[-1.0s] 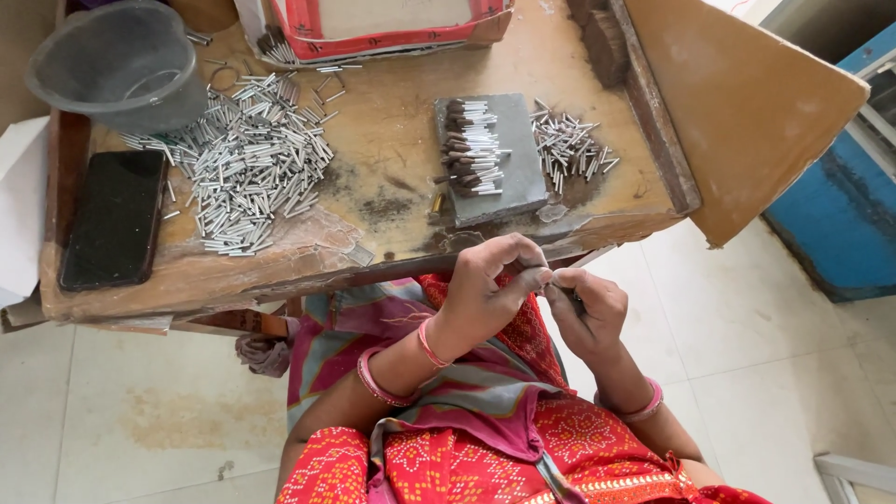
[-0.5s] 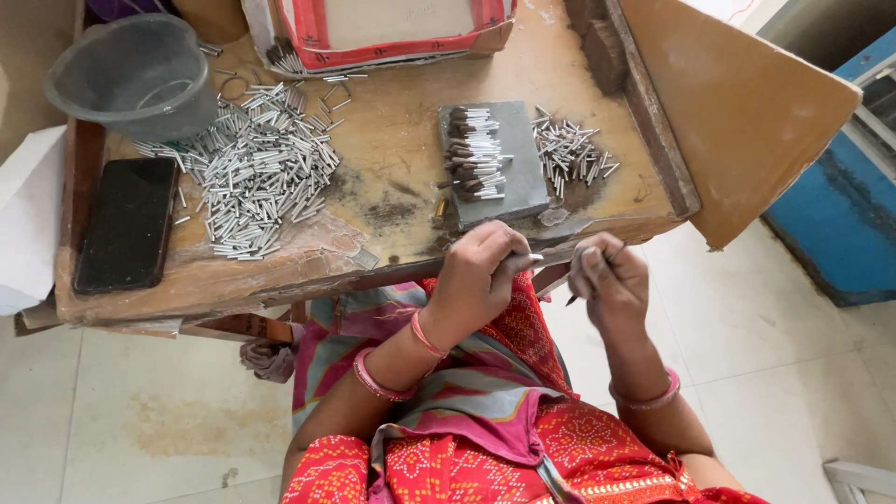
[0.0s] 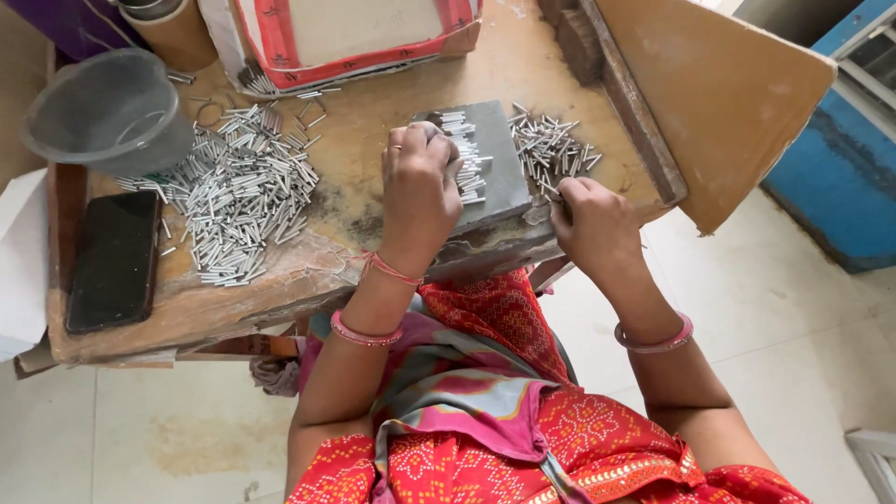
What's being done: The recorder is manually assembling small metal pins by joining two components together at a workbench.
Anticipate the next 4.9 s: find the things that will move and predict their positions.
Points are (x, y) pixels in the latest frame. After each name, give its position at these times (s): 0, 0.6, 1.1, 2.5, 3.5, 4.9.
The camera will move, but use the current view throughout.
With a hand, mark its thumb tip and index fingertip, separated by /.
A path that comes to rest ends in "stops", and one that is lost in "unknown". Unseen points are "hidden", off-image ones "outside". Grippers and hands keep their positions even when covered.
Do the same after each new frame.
small metal pin with dark tip: hidden (541, 195) (557, 189) (549, 257) (540, 266) (538, 213)
thin dark hand tool: (564, 209) (566, 211) (576, 205) (574, 276) (566, 288) hidden
left hand: (456, 167)/(455, 159) (536, 189)/(538, 182) (536, 187)/(544, 157) (539, 252)/(540, 248) (536, 259)/(528, 255) (527, 201)/(529, 196)
right hand: (553, 201)/(562, 197) (545, 202)/(546, 191) (557, 189)/(562, 180) (549, 265)/(554, 258) (540, 274)/(547, 268) (558, 226)/(544, 202)

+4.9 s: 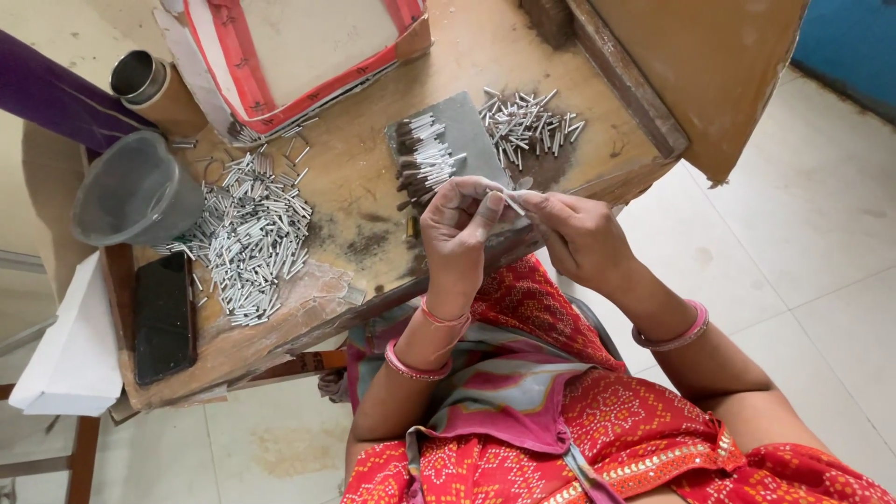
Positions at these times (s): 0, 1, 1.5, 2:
small metal pin with dark tip: (512, 204) (505, 207) (512, 231) (535, 239)
left hand: (498, 195)/(499, 189) (490, 206)/(489, 201) (506, 223)/(503, 218) (525, 240)/(524, 229)
right hand: (537, 213)/(515, 193) (540, 226)/(518, 205) (533, 239)/(518, 202) (539, 247)/(546, 238)

